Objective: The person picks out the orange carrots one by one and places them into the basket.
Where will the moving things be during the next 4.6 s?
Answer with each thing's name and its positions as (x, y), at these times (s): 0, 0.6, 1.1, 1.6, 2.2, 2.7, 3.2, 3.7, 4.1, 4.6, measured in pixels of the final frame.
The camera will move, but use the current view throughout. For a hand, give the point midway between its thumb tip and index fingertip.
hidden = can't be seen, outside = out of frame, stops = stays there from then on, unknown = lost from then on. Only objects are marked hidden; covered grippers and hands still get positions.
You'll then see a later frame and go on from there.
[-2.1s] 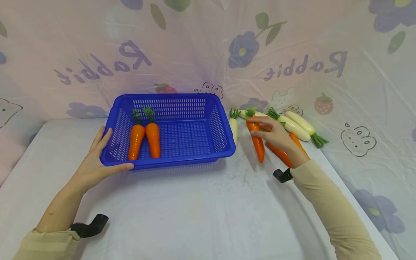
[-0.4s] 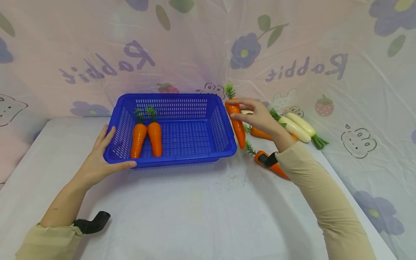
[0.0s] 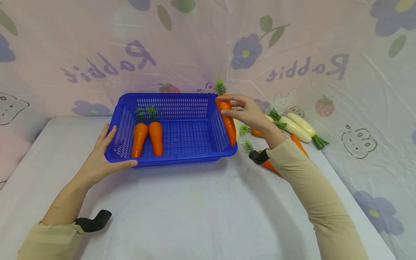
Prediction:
orange toy carrot: (228, 120) (213, 115) (196, 114) (188, 115) (180, 120) (176, 127) (175, 133) (174, 137) (167, 137) (167, 137)
right hand: (222, 105) (206, 100) (189, 98) (181, 101) (172, 108) (168, 117) (167, 124) (166, 129) stops

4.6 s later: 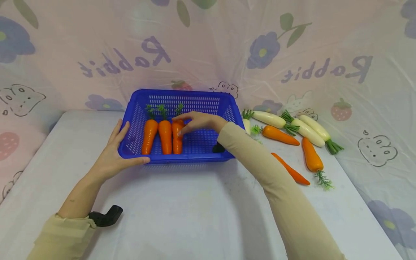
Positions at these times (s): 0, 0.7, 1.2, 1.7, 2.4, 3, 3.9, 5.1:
right hand: (176, 127) (185, 112) (189, 108) (199, 105) (226, 107) (243, 116) (256, 133) (267, 150)

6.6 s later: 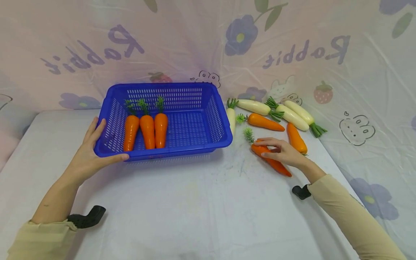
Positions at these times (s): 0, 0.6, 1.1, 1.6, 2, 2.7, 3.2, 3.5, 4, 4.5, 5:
orange toy carrot: (270, 159) (265, 163) (257, 157) (254, 153) (257, 150) (260, 145) (260, 138) (258, 132) (250, 124) (237, 114) (222, 104)
right hand: (261, 149) (259, 151) (253, 146) (249, 143) (250, 141) (253, 139) (254, 130) (252, 125) (244, 116) (231, 104) (217, 93)

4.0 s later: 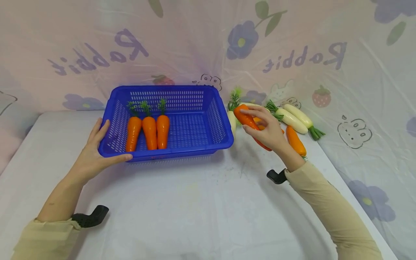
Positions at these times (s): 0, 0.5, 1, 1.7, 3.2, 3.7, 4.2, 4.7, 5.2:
orange toy carrot: (251, 126) (239, 116) (226, 106) (207, 95) (189, 108) (187, 116) (186, 124) (184, 128) (177, 131)
right hand: (245, 119) (232, 106) (219, 95) (198, 84) (179, 101) (178, 110) (177, 120) stops

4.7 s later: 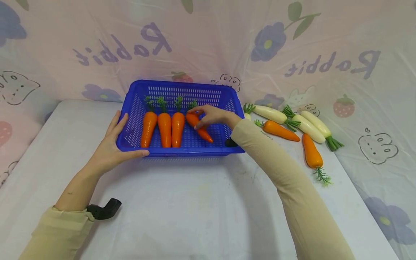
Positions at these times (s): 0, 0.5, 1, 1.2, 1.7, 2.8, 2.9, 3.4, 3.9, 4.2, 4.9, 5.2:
right hand: (192, 121) (192, 121) (191, 119) (193, 118) (198, 106) (230, 103) (232, 103) (243, 108) (253, 112) (256, 114) (261, 121) (263, 125)

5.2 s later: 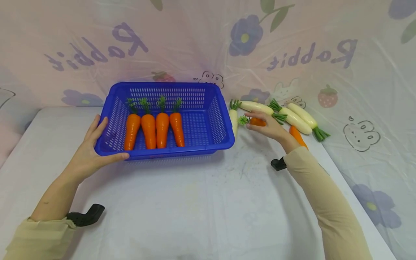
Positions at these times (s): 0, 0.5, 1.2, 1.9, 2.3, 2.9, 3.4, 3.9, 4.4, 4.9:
orange toy carrot: (261, 123) (261, 123) (264, 133) (261, 141) (258, 142) (257, 142) (255, 138) (254, 135) (244, 127) (239, 119)
right hand: (248, 120) (252, 124) (255, 128) (256, 131) (254, 132) (253, 131) (253, 128) (252, 123) (249, 114) (246, 105)

